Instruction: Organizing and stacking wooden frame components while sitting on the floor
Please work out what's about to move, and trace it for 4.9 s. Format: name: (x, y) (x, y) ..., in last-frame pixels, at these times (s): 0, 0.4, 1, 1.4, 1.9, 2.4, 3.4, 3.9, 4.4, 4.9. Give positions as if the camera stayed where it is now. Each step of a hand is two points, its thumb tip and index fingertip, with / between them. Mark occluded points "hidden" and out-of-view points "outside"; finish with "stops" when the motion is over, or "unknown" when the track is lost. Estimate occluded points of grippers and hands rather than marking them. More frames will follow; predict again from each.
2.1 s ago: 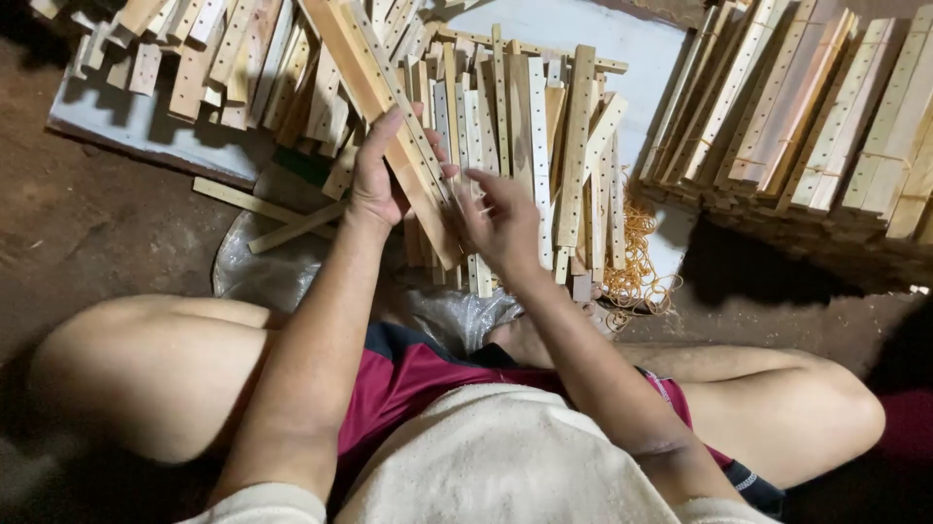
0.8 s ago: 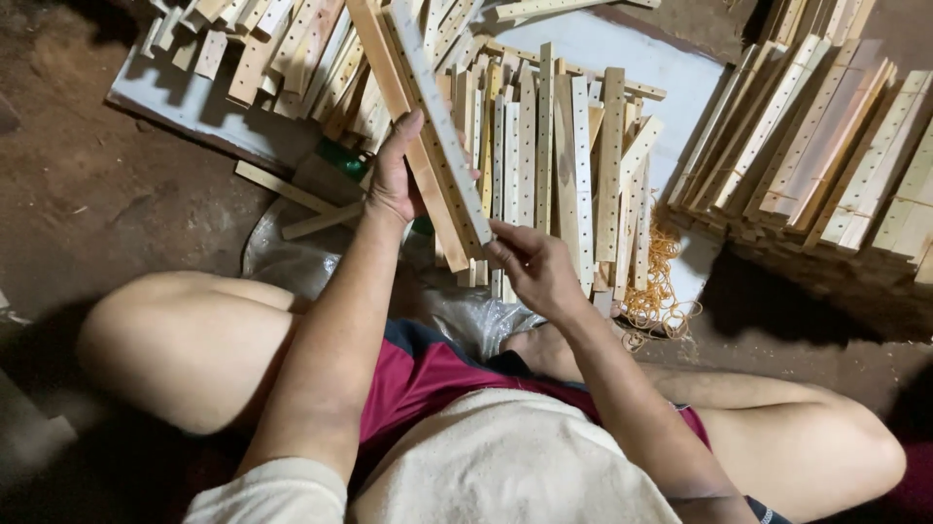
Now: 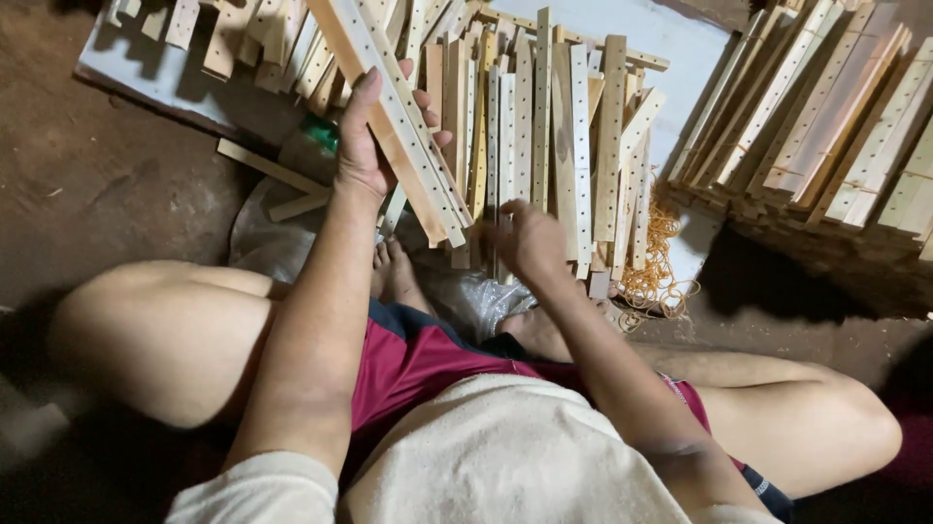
bundle of drilled wooden slats with orange-brown side: (389, 114) (391, 109) (432, 117) (442, 96) (470, 98) (513, 121) (574, 207) (555, 221) (545, 125) (551, 217)
whitish drilled wooden slat: (493, 160) (498, 145) (450, 94) hidden hidden hidden hidden hidden hidden hidden
orange rubber band: hidden hidden hidden hidden hidden hidden (648, 169) (676, 133) (550, 148) (412, 164)
left hand: (373, 78)/(412, 63) (378, 77)/(414, 63) (448, 101)/(466, 92) (454, 69)/(469, 58) (503, 105)/(505, 95) (535, 87)/(546, 95) (626, 193)/(615, 183) (588, 238)/(594, 216) (574, 60)/(567, 84) (615, 286)/(613, 251)
right hand: (479, 228)/(506, 214) (518, 209)/(512, 217) (472, 188)/(470, 174) (583, 175)/(561, 148) (475, 221)/(506, 145) (487, 244)/(502, 223) (653, 180)/(653, 180) (723, 125)/(688, 110) (547, 235)/(541, 186) (618, 266)/(591, 232)

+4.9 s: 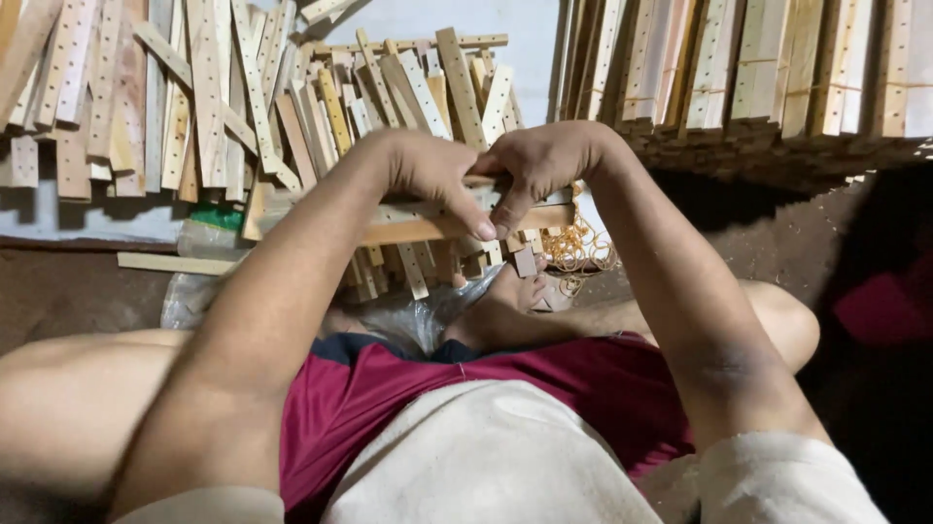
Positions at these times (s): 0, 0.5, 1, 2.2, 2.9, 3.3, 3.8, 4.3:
bundle of drilled wooden slats with orange-brown side: (415, 215) (417, 227) (441, 202) (561, 43) (676, 21) (710, 8) stops
tan drilled wooden slat: (466, 109) (466, 109) (466, 109) (466, 109) (466, 109) (466, 109) (477, 111) (320, 139)
orange rubber band: (262, 211) (370, 326) (394, 312) hidden hidden hidden hidden hidden
orange rubber band: hidden (557, 181) (525, 136) hidden hidden hidden hidden hidden
left hand: (487, 259)/(495, 225) (460, 180)/(449, 178) (482, 160)/(478, 156) (607, 51)/(553, 45) (672, 60)/(655, 68) (507, 11)/(522, 33) (304, 88)/(312, 91) (341, 120)/(365, 149)
right hand: (501, 238)/(475, 215) (553, 184)/(557, 180) (531, 128)/(530, 132) (531, 147)/(557, 132) (680, 57)/(679, 64) (536, 51)/(534, 33) (492, 142)/(497, 153) (398, 179)/(393, 201)

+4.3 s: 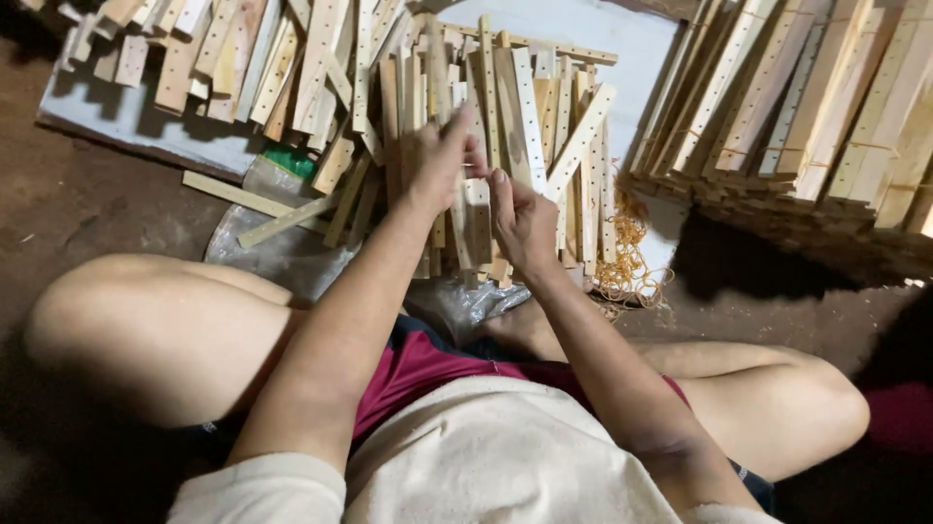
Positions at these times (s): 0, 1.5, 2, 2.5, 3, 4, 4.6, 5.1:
bundle of pale drilled wooden slats: hidden (468, 154) (440, 132) (399, 131) (392, 125) (400, 132) (384, 125) (323, 118)
yellow-green drilled wooden slat: (490, 116) hidden hidden (503, 136) (514, 123) (539, 104) stops
white drilled wooden slat: hidden hidden hidden hidden (511, 143) (478, 108) (396, 125) hidden
left hand: (463, 104)/(470, 137) (455, 103)/(478, 127) (435, 112)/(465, 118) (392, 93)/(412, 112) (394, 87)/(412, 116) (408, 103)/(422, 122) (399, 91)/(403, 111) (303, 58)/(314, 49)
right hand: (500, 176)/(483, 193) (466, 215)/(470, 236) (454, 212)/(457, 238) (521, 186)/(516, 200) (540, 167)/(513, 176) (487, 187)/(494, 175) (427, 194)/(410, 217) (446, 182)/(461, 171)

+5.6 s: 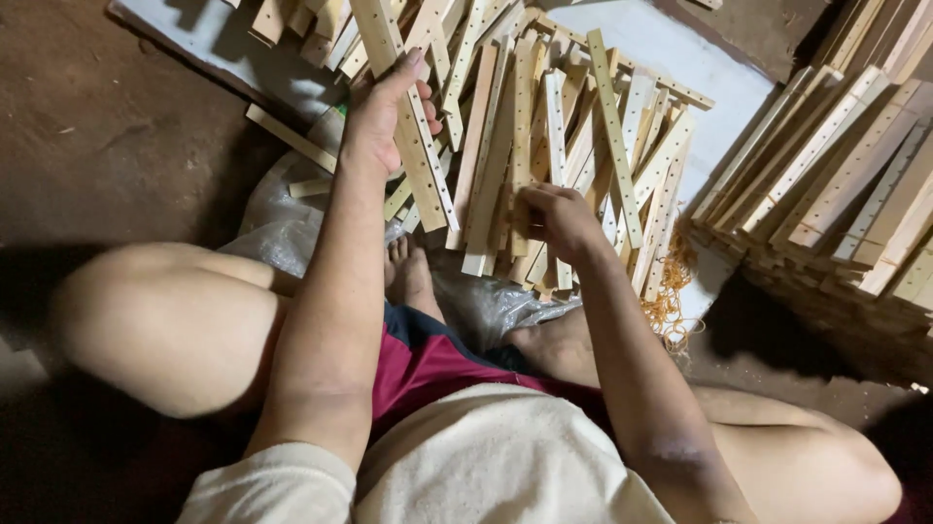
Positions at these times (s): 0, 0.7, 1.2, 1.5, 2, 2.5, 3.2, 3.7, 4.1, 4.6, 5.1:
bundle of pale drilled wooden slats: (408, 109) (417, 112) (373, 90) (288, 41) outside outside outside outside outside outside outside
brown wooden slat: (522, 143) (582, 95) (576, 118) stops
wide pale drilled wooden slat: hidden hidden (419, 19) (419, 19) outside (499, 23) stops
yellowish drilled wooden slat: hidden hidden hidden hidden hidden hidden hidden hidden hidden outside (429, 20)
left hand: (417, 56)/(423, 67) (426, 65)/(431, 75) (365, 9)/(383, 22) outside outside outside outside outside outside outside outside
right hand: (529, 188)/(514, 198) (556, 179)/(588, 160) (500, 168)/(510, 164) (429, 114)/(436, 119) (452, 54)/(494, 75) outside outside outside outside outside (460, 117)/(456, 106)

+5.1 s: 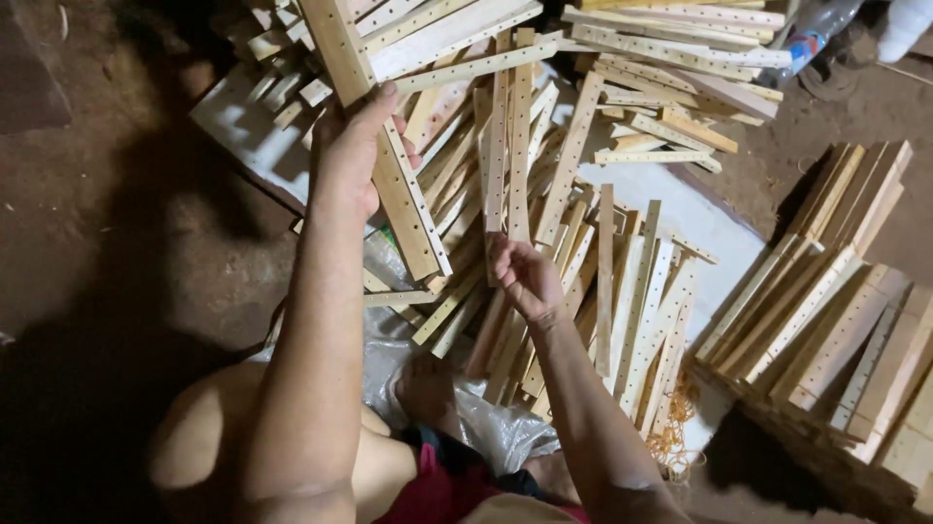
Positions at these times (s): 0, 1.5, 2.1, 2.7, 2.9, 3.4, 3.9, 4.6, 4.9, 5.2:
bundle of pale drilled wooden slats: (379, 138) (470, 236) (498, 252) (524, 262) (520, 255) (454, 236) (441, 233) (444, 239) (450, 244) (459, 248)
brown wooden slat: (605, 279) (605, 279) (605, 279) (566, 233) (517, 241) hidden hidden hidden hidden hidden
yellowish drilled wooden slat: (497, 160) (494, 195) hidden hidden hidden hidden hidden hidden hidden hidden
beige wooden slat: hidden hidden hidden hidden hidden hidden hidden (524, 306) (530, 317) (562, 299)
left hand: (392, 84)/(384, 108) (498, 220)/(477, 220) (526, 238)/(523, 242) (499, 223)/(511, 228) (490, 238)/(519, 227) (475, 222)/(477, 205) (455, 208)/(458, 190) (462, 212)/(467, 199) (469, 215)/(471, 200) (484, 229)/(487, 229)
right hand: (512, 244)/(509, 234) (461, 340)/(474, 297) (559, 317)/(575, 308) (542, 330)/(560, 319) (508, 348)/(533, 330) (522, 348)/(521, 342) (525, 345)/(531, 340) (517, 329)/(514, 359) (510, 371)/(511, 374) (581, 346)/(552, 345)

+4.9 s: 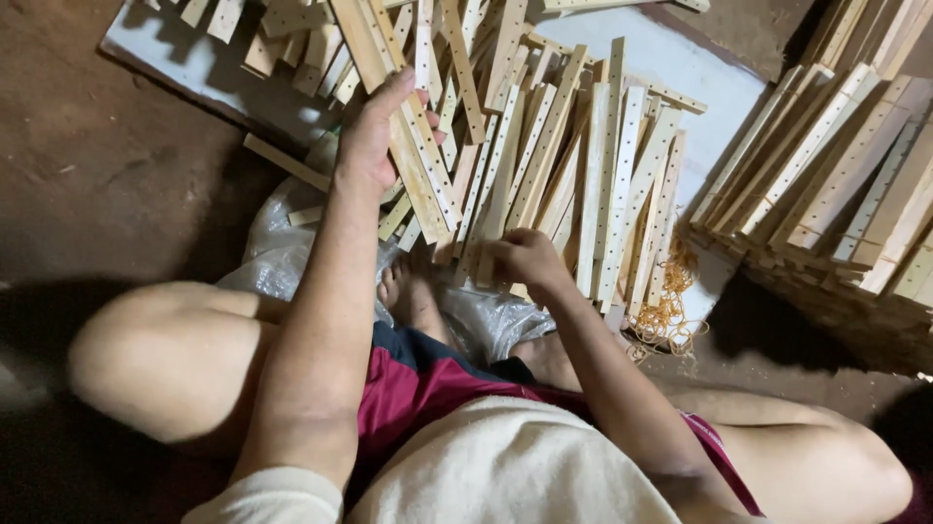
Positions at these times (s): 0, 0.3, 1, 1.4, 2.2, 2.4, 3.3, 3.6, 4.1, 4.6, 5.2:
bundle of pale drilled wooden slats: (399, 116) (408, 116) (450, 110) (401, 96) (348, 88) (367, 89) (359, 108) (361, 103) (410, 102) (460, 116) (538, 181)
narrow tan drilled wooden slat: (464, 70) (464, 70) (464, 70) (464, 70) (443, 32) (481, 151) hidden hidden hidden hidden hidden
beige wooden slat: (503, 186) (528, 156) (441, 94) hidden hidden hidden hidden hidden hidden hidden hidden
light drilled wooden slat: hidden hidden hidden hidden hidden outside outside outside (392, 30) hidden hidden
left hand: (407, 71)/(415, 65) (426, 84)/(436, 93) (410, 75)/(467, 101) (427, 72)/(428, 89) (356, 55)/(358, 73) (374, 54)/(383, 72) (368, 85)/(389, 88) (378, 84)/(398, 86) (415, 70)/(412, 81) (479, 86)/(494, 99) (570, 152)/(570, 148)
right hand: (491, 244)/(494, 248) (554, 201)/(525, 206) (441, 197)/(471, 159) (418, 182)/(429, 153) (440, 61)/(450, 77) (496, 202)/(507, 205) (438, 2)/outside (411, 6)/(422, 19) (423, 127)/(431, 92) (596, 187)/(574, 162) (584, 236)/(561, 246)

